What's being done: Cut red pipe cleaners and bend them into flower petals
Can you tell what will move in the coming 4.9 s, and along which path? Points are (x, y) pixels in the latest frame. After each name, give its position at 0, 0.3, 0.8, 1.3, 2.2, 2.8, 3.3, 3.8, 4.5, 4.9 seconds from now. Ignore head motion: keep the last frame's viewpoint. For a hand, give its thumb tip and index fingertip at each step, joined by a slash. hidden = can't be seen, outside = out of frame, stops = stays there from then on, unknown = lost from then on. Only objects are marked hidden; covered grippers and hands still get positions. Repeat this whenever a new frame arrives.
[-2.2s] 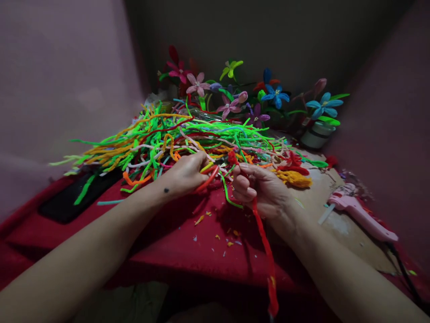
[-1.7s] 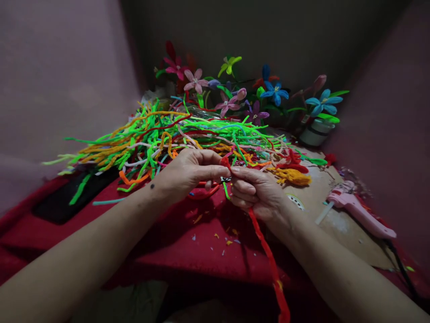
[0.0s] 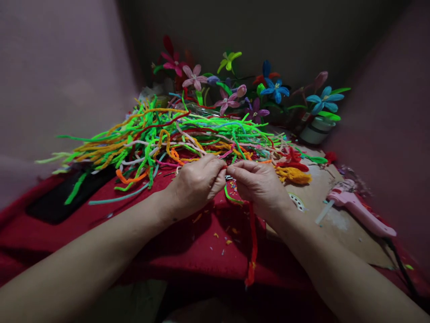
red pipe cleaner: (253, 224) (257, 232) (257, 229) (260, 220) (223, 172) (253, 231) (251, 237) (248, 240) (256, 242) (254, 242)
left hand: (223, 173)/(226, 174) (222, 165)/(225, 169) (227, 167)/(217, 179) (213, 167)/(206, 172) (215, 163)/(202, 173) (220, 162)/(215, 176) (223, 170)/(224, 173) (214, 171)/(210, 170) (225, 167)/(220, 166) (228, 171)/(225, 174)
right hand: (226, 167)/(230, 174) (227, 169)/(231, 174) (225, 170)/(233, 176) (233, 164)/(238, 169) (234, 178)/(237, 189) (220, 172)/(226, 181) (225, 177)/(230, 182) (228, 177)/(229, 184) stops

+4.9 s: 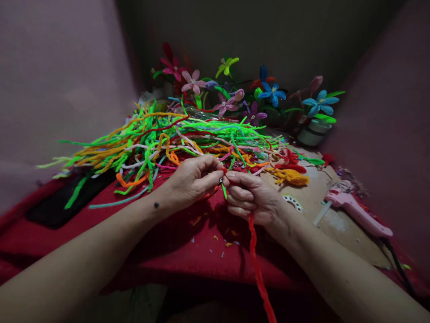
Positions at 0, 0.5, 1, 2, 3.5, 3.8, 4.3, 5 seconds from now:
red pipe cleaner: (253, 244) (256, 244) (254, 242) (253, 240) (245, 246) (240, 247) (228, 246) (228, 265)
left hand: (227, 174)/(224, 177) (213, 169)/(216, 171) (212, 169)/(211, 175) (210, 170)/(209, 175) (220, 155)/(220, 167) (212, 157)/(204, 161) (203, 147)/(197, 151) (197, 140)/(187, 144)
right hand: (228, 177)/(229, 184) (228, 180)/(232, 187) (228, 174)/(218, 178) (227, 175)/(222, 183) (219, 180)/(218, 188) (212, 184)/(213, 196) (208, 193)/(205, 208) (197, 213)/(187, 229)

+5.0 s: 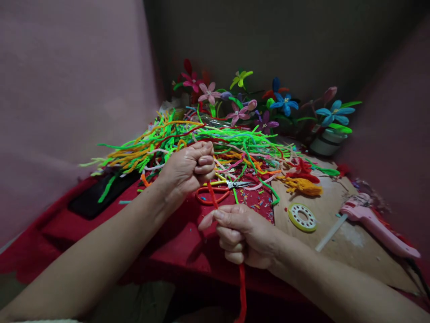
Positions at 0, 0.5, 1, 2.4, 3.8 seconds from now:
red pipe cleaner: (241, 264) (197, 174) (188, 159) (187, 136) (222, 146)
left hand: (213, 147)/(206, 151) (165, 116)/(156, 118) (141, 104)/(133, 104) (200, 132)/(204, 145) (238, 151)/(244, 147)
right hand: (213, 214)/(204, 227) (219, 202)/(214, 214) (228, 196)/(229, 207) (244, 172)/(241, 178) (257, 162)/(251, 163)

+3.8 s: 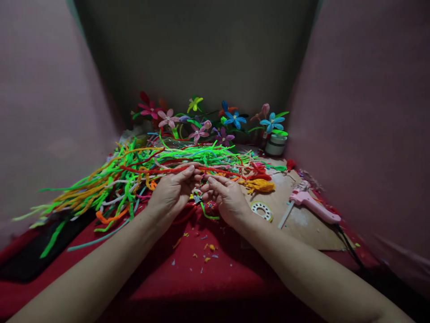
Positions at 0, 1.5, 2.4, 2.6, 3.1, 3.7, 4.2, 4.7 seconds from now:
red pipe cleaner: (176, 170) (183, 159) (163, 152) (163, 155) (164, 169) (165, 173) (168, 174) (179, 170)
left hand: (193, 170)/(197, 166) (180, 162)/(184, 157) (160, 154)/(163, 149) (186, 167)/(185, 173) (207, 192)/(210, 188) (204, 184)/(207, 181) (188, 203)/(193, 195) unknown
right hand: (208, 177)/(206, 178) (238, 156)/(240, 160) (217, 173)/(213, 173) (216, 175)/(212, 182) (211, 186)/(204, 192) (214, 185)/(210, 194) (217, 179)/(215, 184) (226, 173)/(224, 178)

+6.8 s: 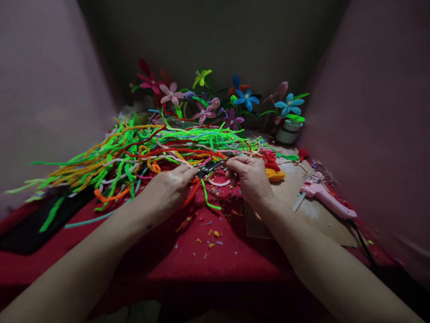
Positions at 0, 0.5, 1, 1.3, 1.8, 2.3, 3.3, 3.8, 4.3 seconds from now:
red pipe cleaner: (177, 151) (176, 152) (184, 149) (174, 150) (179, 151) (202, 166) (203, 166) (199, 165) (198, 163)
red and yellow handled scissors: (199, 174) (199, 174) (195, 194) (192, 210) stops
right hand: (228, 164)/(225, 169) (226, 166)/(225, 173) (233, 158)/(233, 164) (230, 160)/(228, 165) (229, 156)/(231, 148) (213, 166)/(209, 171) (206, 181)/(204, 190) (204, 178)/(204, 190) (206, 176)/(206, 184)

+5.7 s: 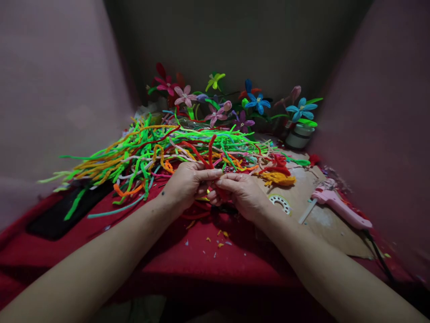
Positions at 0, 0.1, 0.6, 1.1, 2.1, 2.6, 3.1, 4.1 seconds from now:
red pipe cleaner: (210, 168) (210, 167) (212, 167) (213, 171) (214, 170) (216, 179) (221, 162) (219, 169)
left hand: (223, 172)/(210, 181) (223, 172)/(209, 182) (221, 170)/(215, 178) (220, 174)/(215, 182) (216, 182)/(217, 185) (219, 177)/(212, 180) (227, 177)/(223, 182) (220, 177)/(214, 184)
right hand: (215, 183)/(214, 188) (215, 182)/(213, 189) (218, 181)/(217, 185) (217, 179)/(215, 184) (220, 185)/(222, 190) (225, 183)/(223, 193) (224, 180)/(226, 190) (222, 175)/(218, 170)

